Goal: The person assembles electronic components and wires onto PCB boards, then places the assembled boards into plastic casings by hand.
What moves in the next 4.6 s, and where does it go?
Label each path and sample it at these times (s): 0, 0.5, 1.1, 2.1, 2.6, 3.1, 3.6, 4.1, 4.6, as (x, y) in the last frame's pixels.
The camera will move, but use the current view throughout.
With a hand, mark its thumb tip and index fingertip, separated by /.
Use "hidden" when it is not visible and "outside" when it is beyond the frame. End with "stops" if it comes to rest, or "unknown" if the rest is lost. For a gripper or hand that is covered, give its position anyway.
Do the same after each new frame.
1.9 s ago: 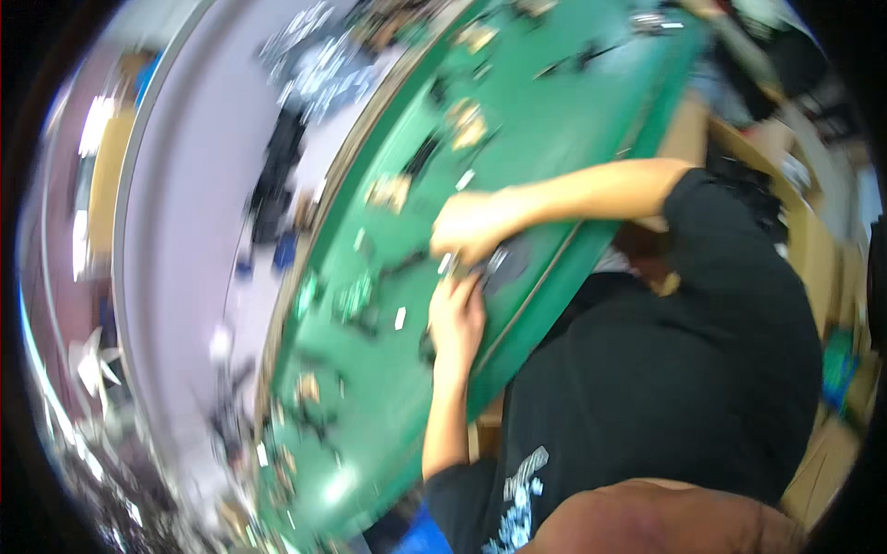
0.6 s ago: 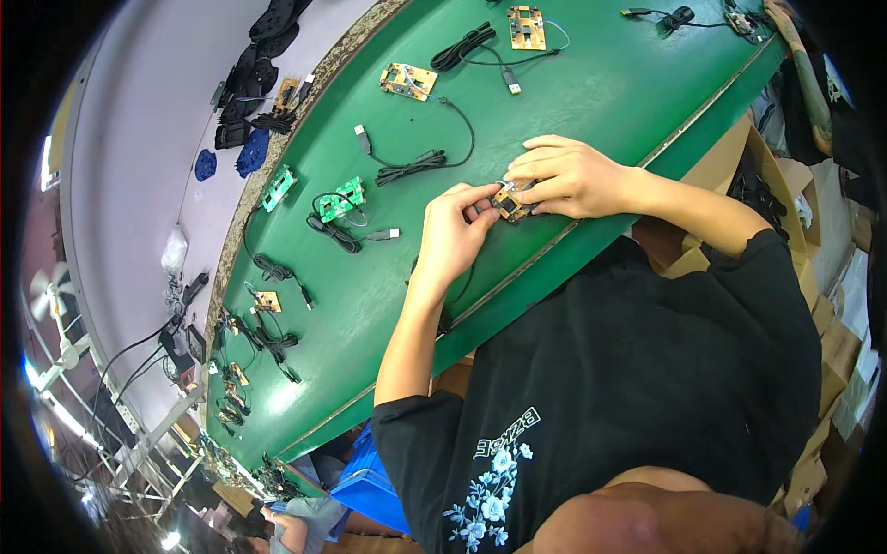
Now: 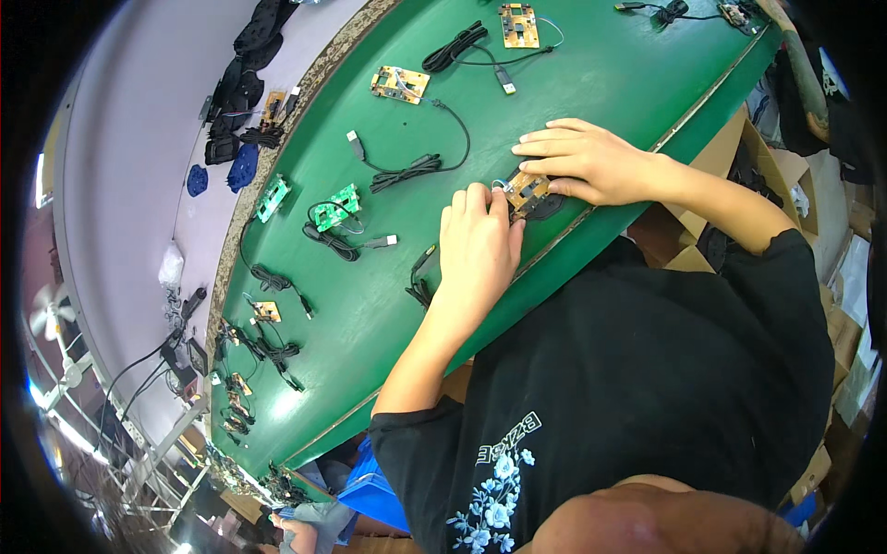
tan circuit board with USB cable: (525, 191) (524, 204) (521, 192) (652, 96) (714, 56) stops
black plastic mouse base: (541, 201) (540, 211) (539, 199) (666, 101) (714, 65) stops
black plastic mouse base: hidden hidden hidden hidden hidden (246, 60) (244, 166) (421, 302) (396, 319)
left hand: (515, 226)/(502, 193) (519, 230)/(501, 198) (522, 225)/(502, 193) (368, 261)/(354, 251) (323, 216)/(327, 222) (336, 199)/(341, 203) (378, 284)/(340, 283) (452, 313)/(432, 283) (433, 320)/(413, 288)
right hand: (555, 187)/(527, 167) (553, 191)/(528, 180) (542, 182)/(535, 170) (641, 75)/(618, 37) (265, 54)/(235, 41) (248, 70)/(243, 36) (268, 132)/(244, 125) (200, 214)/(193, 212) (316, 273)/(310, 265)

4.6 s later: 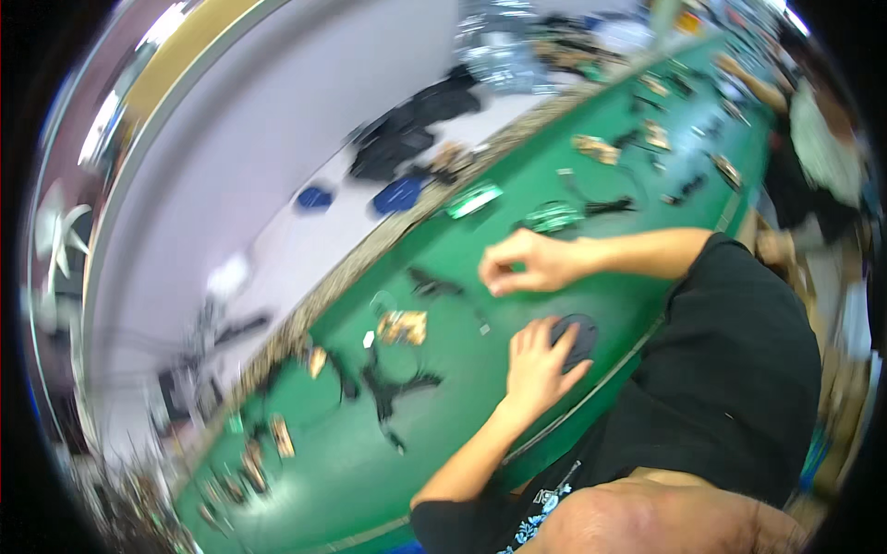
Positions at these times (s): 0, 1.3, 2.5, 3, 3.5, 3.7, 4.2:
black plastic mouse base: (574, 341) (645, 255) (657, 248) stops
tan circuit board with USB cable: (656, 136) (656, 136) (663, 157) outside (677, 180) (682, 280) (663, 226)
left hand: (583, 363)/(575, 325) (622, 291)/(611, 249) (611, 283)/(596, 253) (602, 270)/(587, 243) (631, 239)/(626, 240) (634, 301)/(632, 296) (616, 266)/(609, 261)
right hand: (494, 289)/(485, 283) (630, 263)/(631, 255) (668, 153)/(674, 144) outside (682, 258)/(683, 196) (679, 305)/(686, 280) (652, 239)/(646, 209)

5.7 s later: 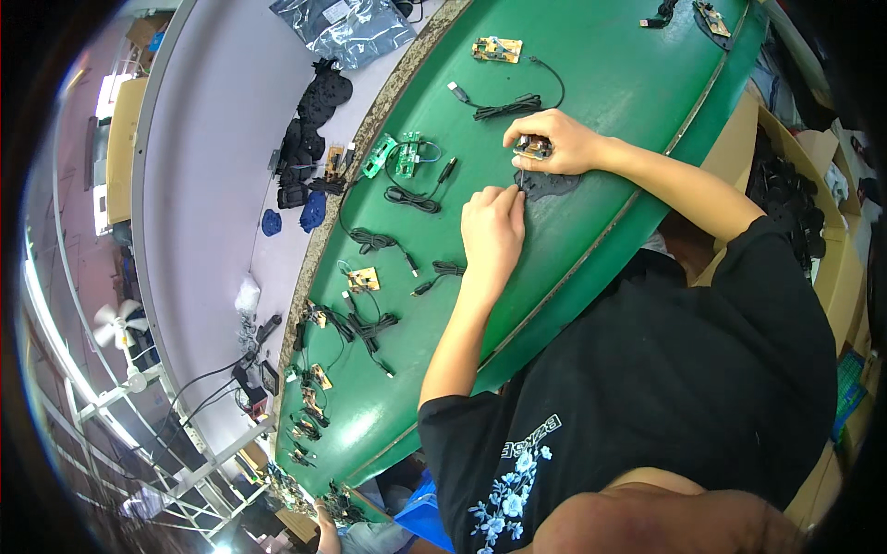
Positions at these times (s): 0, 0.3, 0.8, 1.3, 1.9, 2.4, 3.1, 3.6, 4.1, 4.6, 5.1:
black plastic mouse base: (549, 179) (549, 179) (549, 179) (549, 179) (549, 179) (549, 179) (560, 165) (563, 169) (560, 170) (571, 165) (569, 156)
tan circuit board with USB cable: (532, 147) (535, 146) (534, 145) (531, 150) (537, 144) (520, 156) (557, 160) (554, 171) (549, 174) (559, 159) (556, 156)
left hand: (520, 198)/(515, 189) (518, 191)/(513, 190) (522, 194)/(514, 190) (512, 198)/(508, 196) (521, 184)/(515, 185) (532, 188)/(534, 175) (532, 188)/(534, 166) (532, 186)/(535, 161) (532, 187)/(537, 160) (554, 187)/(540, 163) (549, 180)/(538, 162)
right hand: (515, 162)/(508, 140) (519, 161)/(522, 146) (519, 162)/(524, 145) (515, 166)/(522, 149) (521, 158)/(523, 143) (529, 152)/(521, 147) (566, 181)/(540, 157) (568, 180)/(540, 160) (570, 183)/(554, 165) (583, 159)/(560, 140) (577, 154)/(561, 143)

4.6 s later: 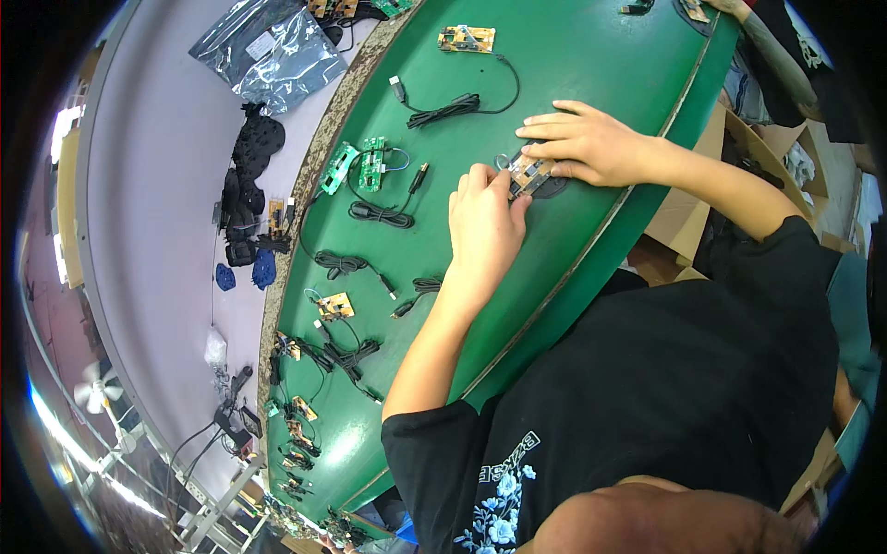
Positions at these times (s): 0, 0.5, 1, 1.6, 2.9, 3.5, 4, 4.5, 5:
black plastic mouse base: (542, 179) (538, 167) (550, 169) (554, 159) (558, 151) (558, 145) (568, 132) (665, 48) (665, 48)
tan circuit board with USB cable: (528, 172) (524, 168) (529, 165) (536, 161) (543, 147) (545, 141) (553, 134) (661, 42) (661, 42)
left hand: (524, 203)/(508, 178) (518, 194)/(505, 176) (520, 190)/(502, 169) (532, 184)/(508, 163) (537, 173)/(515, 148) (548, 155)/(529, 139) (544, 188)/(516, 151) (423, 258)/(405, 241) (408, 273)/(398, 262)
right hand: (554, 171)/(528, 151) (547, 165)/(528, 154) (533, 161)/(534, 150) (552, 159)/(533, 148) (557, 148)/(538, 134) (556, 141)/(545, 120) (570, 140)/(559, 108) (343, 145)/(336, 117) (288, 156)/(280, 133)

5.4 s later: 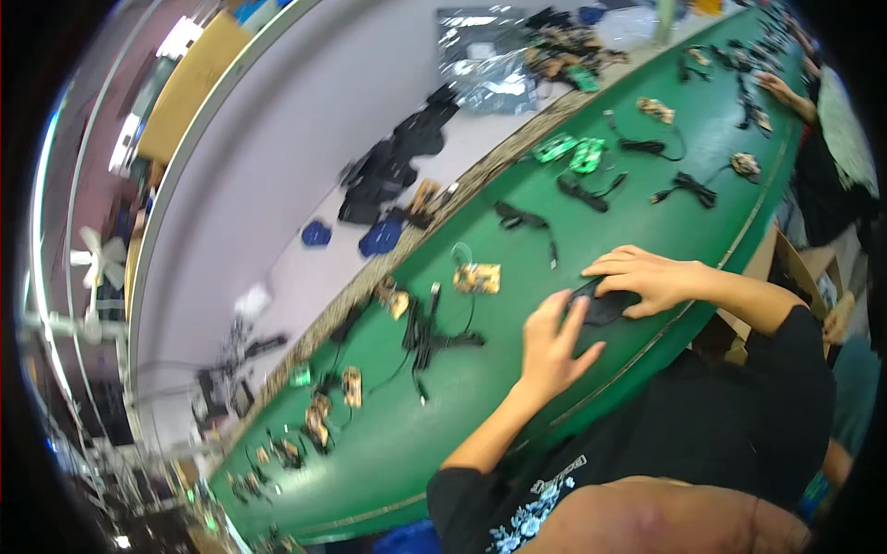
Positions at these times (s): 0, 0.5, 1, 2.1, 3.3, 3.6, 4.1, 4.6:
black plastic mouse base: (599, 302) (602, 317) hidden (569, 299) (607, 287) (619, 271) (626, 269) (632, 267)
small clear plastic lens: hidden hidden (297, 270) hidden (615, 255) (607, 256) (599, 275) (618, 247)
green circuit board with USB cable: (588, 155) (588, 155) (588, 155) (588, 155) (588, 155) (588, 155) (588, 155) (614, 146)
left hand: (590, 341)/(579, 298) (604, 333)/(602, 311) (616, 335)/(612, 302) (543, 301)/(534, 289) (581, 300)/(572, 271) (600, 292)/(587, 257) unknown
right hand: (621, 307)/(600, 288) (395, 228)/(383, 220) (307, 262)/(299, 264) (617, 265)/(619, 251) (632, 257)/(633, 253) (623, 261)/(622, 255) (613, 277)/(609, 267) (584, 146)/(588, 133)

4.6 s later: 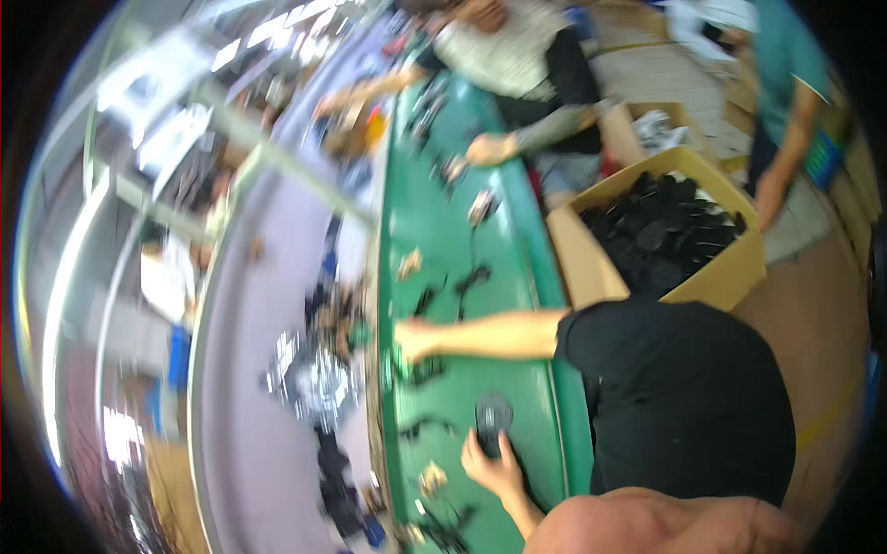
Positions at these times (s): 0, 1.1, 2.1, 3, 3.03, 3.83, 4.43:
green circuit board with USB cable: (413, 355) (490, 350) (273, 298) (399, 319) (407, 319) (459, 321) (355, 392)
left hand: (499, 445)/(469, 443) (486, 437)/(460, 436) (495, 437)/(462, 434) (494, 405)/(476, 404) (494, 401)/(479, 400) (486, 405)/(479, 405) (403, 387)/(378, 388)
right hand: (405, 375)/(399, 362) (497, 343)/(476, 337) (274, 304)/(247, 294) (396, 325)/(386, 332) (406, 326)/(396, 333) (453, 327)/(451, 328) (375, 403)/(371, 401)

